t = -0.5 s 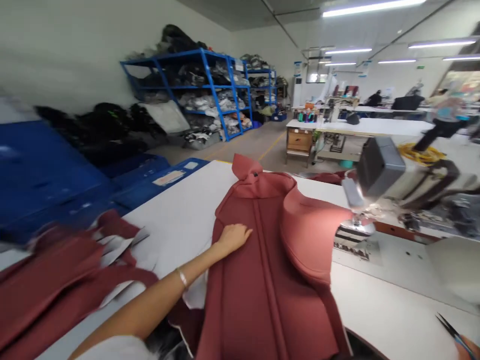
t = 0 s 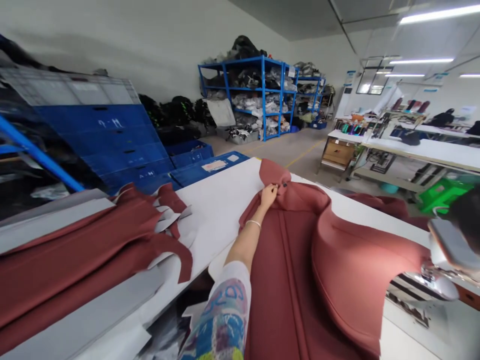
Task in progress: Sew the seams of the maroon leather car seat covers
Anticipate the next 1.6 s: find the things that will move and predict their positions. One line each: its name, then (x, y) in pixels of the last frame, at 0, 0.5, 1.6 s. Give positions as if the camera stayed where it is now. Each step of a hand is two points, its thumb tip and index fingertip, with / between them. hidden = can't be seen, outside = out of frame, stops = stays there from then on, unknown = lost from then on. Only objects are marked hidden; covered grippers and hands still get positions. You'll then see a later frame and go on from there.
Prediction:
maroon leather seat cover with grey backing: (307, 265) (311, 254) (296, 245)
blue-handled thread snips: hidden (356, 233) (279, 179)
left hand: (276, 187)/(278, 189) (289, 192)/(289, 186) (279, 190)/(281, 188)

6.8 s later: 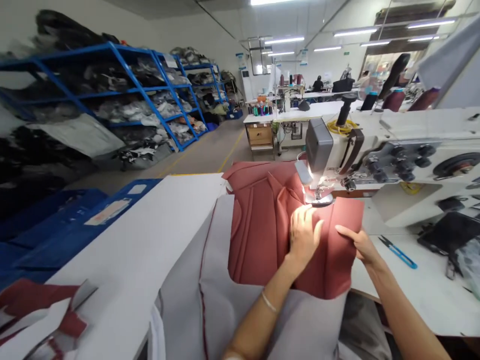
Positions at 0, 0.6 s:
left hand: (327, 228)/(324, 222) (322, 203)/(323, 203)
right hand: (336, 227)/(334, 214) (327, 192)/(330, 194)

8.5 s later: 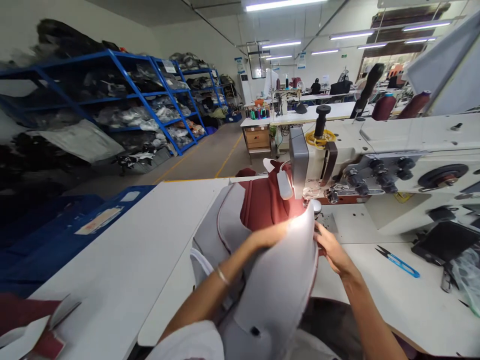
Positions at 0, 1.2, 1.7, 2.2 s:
maroon leather seat cover with grey backing: (263, 250) hidden (262, 241) (253, 269)

